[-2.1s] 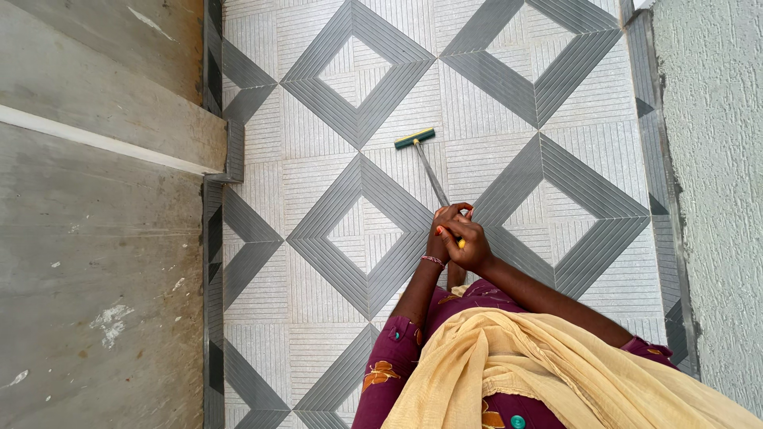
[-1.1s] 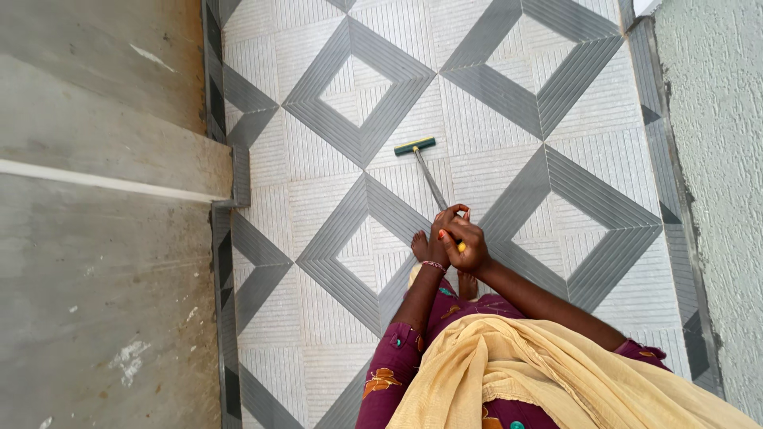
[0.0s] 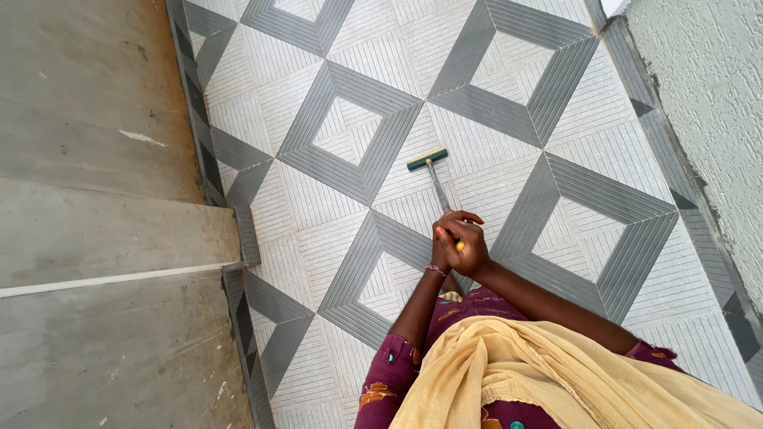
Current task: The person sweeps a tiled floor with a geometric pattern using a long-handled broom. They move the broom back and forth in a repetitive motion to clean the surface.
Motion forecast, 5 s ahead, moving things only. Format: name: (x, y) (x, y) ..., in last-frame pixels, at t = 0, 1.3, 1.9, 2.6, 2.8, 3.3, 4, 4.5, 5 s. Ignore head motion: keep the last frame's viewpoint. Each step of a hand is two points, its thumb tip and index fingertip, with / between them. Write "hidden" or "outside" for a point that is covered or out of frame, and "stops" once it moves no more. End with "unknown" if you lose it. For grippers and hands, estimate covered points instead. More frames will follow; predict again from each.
long-handled broom with green head: (441, 195) (427, 134) (428, 129) (437, 136) (432, 131) (443, 178) (440, 216) (442, 255) (432, 265)
left hand: (466, 222)/(474, 222) (462, 167)/(467, 163) (461, 157)/(463, 155) (465, 163)/(467, 159) (462, 162)/(466, 155) (463, 207)/(468, 203) (466, 240)/(466, 235) (461, 271)/(462, 261) (460, 281)/(460, 272)
right hand: (441, 232)/(439, 233) (436, 170)/(436, 170) (436, 163)/(439, 167) (441, 166)/(439, 166) (439, 166)/(439, 168) (453, 210)/(451, 212) (455, 272)/(457, 250) (455, 311)/(457, 292) (450, 316)/(449, 294)

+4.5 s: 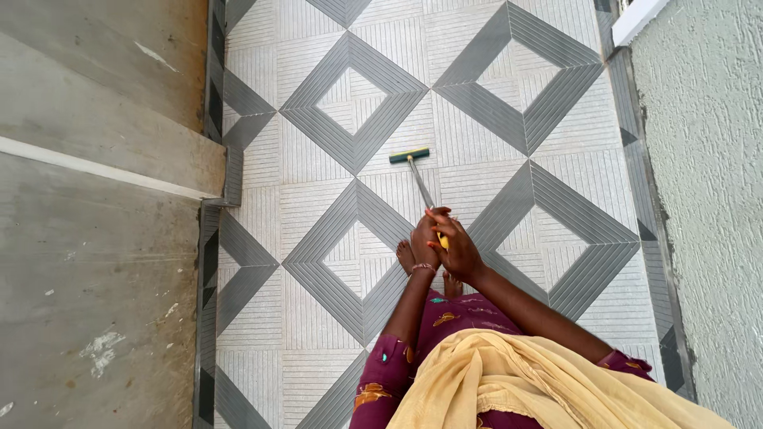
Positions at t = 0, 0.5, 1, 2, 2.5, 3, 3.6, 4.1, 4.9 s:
long-handled broom with green head: (426, 194) (414, 203) (411, 227) (412, 244) (410, 239) (415, 241) (414, 233) (427, 242) (434, 236)
left hand: (441, 216)/(444, 209) (437, 225)/(440, 218) (427, 248)/(432, 243) (427, 257)/(431, 251) (428, 261)/(430, 251) (430, 264)/(436, 253) (423, 258)/(434, 256) (442, 268)/(444, 258) (449, 267)/(452, 255)
right hand: (426, 244)/(432, 226) (421, 251)/(424, 230) (412, 277)/(419, 259) (407, 275)/(412, 268) (410, 277)/(406, 271) (423, 273)/(418, 269) (415, 277)/(410, 272) (428, 272)/(423, 267) (437, 266)/(431, 262)

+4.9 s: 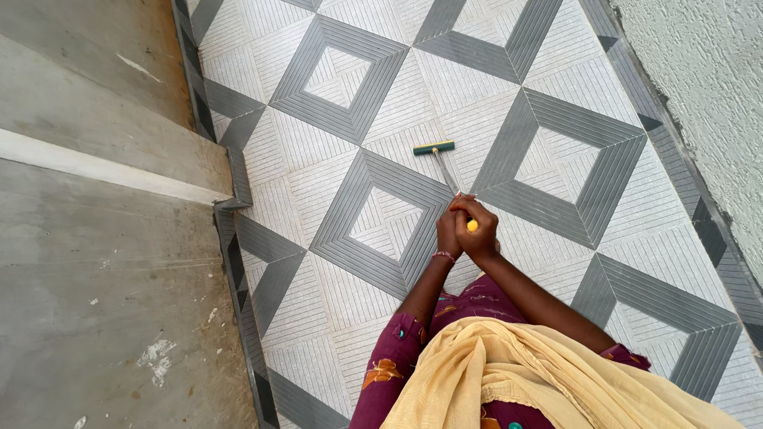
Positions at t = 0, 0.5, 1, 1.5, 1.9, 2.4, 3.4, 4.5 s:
long-handled broom with green head: (451, 182) (448, 180) (444, 191) (429, 185) (424, 193) (423, 201) (415, 194) (412, 186)
left hand: (471, 212)/(472, 199) (468, 212)/(468, 203) (465, 215)/(465, 210) (449, 216)/(450, 208) (446, 223)/(447, 215) (443, 224)/(443, 215) (438, 222)/(439, 217) (433, 225)/(421, 203)
right hand: (461, 209)/(454, 207) (458, 215)/(452, 212) (457, 218)/(451, 216) (439, 222)/(435, 217) (439, 232)/(436, 229) (439, 233)/(437, 229) (434, 233)/(429, 231) (435, 240)/(427, 226)

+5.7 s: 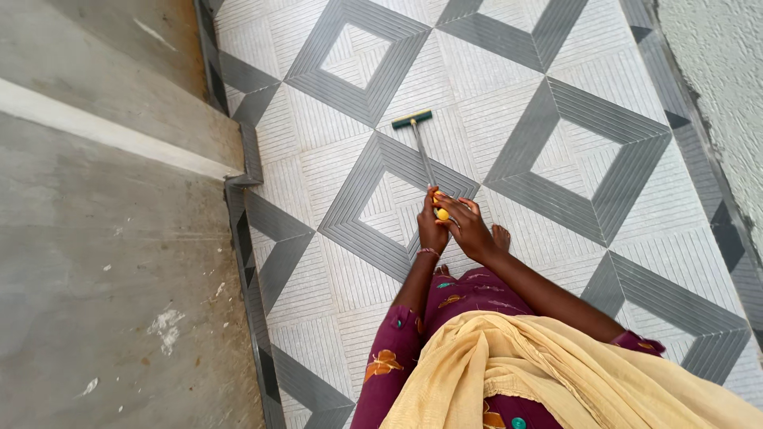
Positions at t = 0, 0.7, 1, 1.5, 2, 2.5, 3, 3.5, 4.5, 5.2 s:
long-handled broom with green head: (426, 164) (449, 163) (458, 166) (446, 160) (438, 160) (435, 174) (425, 167) (421, 175) (417, 205) (398, 192)
left hand: (443, 206)/(434, 184) (453, 209)/(450, 188) (473, 204)/(466, 182) (467, 200)/(457, 180) (464, 206)/(455, 189) (456, 212)/(450, 192) (448, 210)/(441, 191) (441, 220)/(436, 202) (439, 241)/(436, 223) (426, 235)/(422, 213)
right hand: (438, 221)/(436, 199) (448, 227)/(445, 207) (468, 216)/(468, 198) (463, 218)/(459, 204) (461, 224)/(455, 208) (456, 230)/(453, 211) (445, 225)/(441, 206) (438, 238)/(437, 218) (445, 256)/(445, 236) (427, 247)/(425, 227)

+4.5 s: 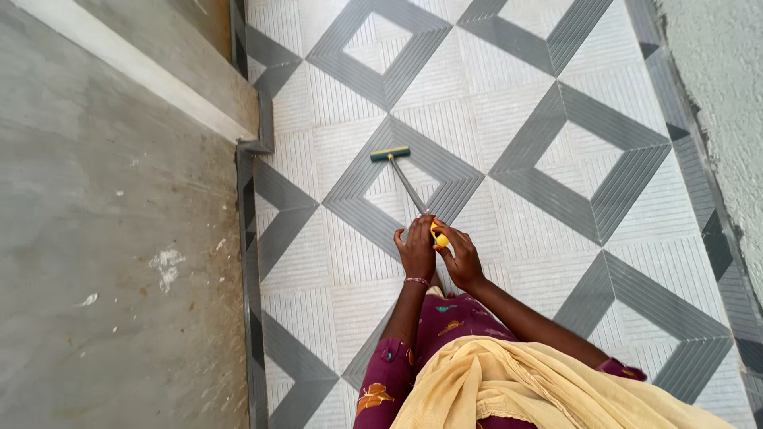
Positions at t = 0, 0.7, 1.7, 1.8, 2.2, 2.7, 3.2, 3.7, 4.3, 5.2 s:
long-handled broom with green head: (412, 194) (395, 181) (387, 168) (390, 160) (390, 160) (386, 162) (388, 167) (384, 172) (371, 184) (352, 198)
left hand: (430, 233)/(430, 215) (418, 226)/(416, 204) (403, 208)/(400, 184) (403, 207)/(402, 184) (403, 219)/(398, 191) (398, 213)/(398, 191) (403, 216)/(402, 195) (401, 216)/(400, 199) (388, 228)/(386, 209) (371, 241)/(370, 220)
right hand: (434, 246)/(435, 226) (417, 236)/(417, 216) (398, 218)/(398, 197) (399, 219)/(399, 199) (403, 223)/(402, 206) (400, 224)/(399, 205) (404, 229)/(400, 212) (405, 233)/(400, 213) (391, 239)/(387, 220) (368, 254)/(364, 233)

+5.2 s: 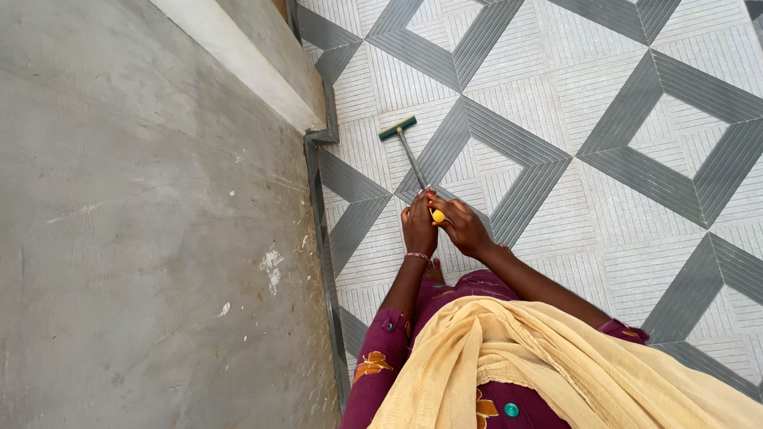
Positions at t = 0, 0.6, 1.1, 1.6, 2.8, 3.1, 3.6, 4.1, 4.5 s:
long-handled broom with green head: (416, 169) (411, 168) (409, 193) (418, 194) (432, 224) (436, 229) (439, 216) (448, 209) (451, 212)
left hand: (432, 214)/(431, 192) (428, 214)/(426, 194) (428, 234)/(425, 212) (444, 243)/(437, 223) (453, 260)/(447, 240) (455, 262)/(451, 240) (453, 260)/(446, 233) (457, 257)/(450, 230) (461, 256)/(452, 234)
right hand: (434, 225)/(430, 203) (431, 227)/(428, 203) (435, 246)/(427, 226) (447, 260)/(438, 241) (454, 276)/(450, 257) (457, 273)/(457, 254) (455, 272)/(448, 255) (465, 266)/(461, 249) (463, 268)/(458, 247)

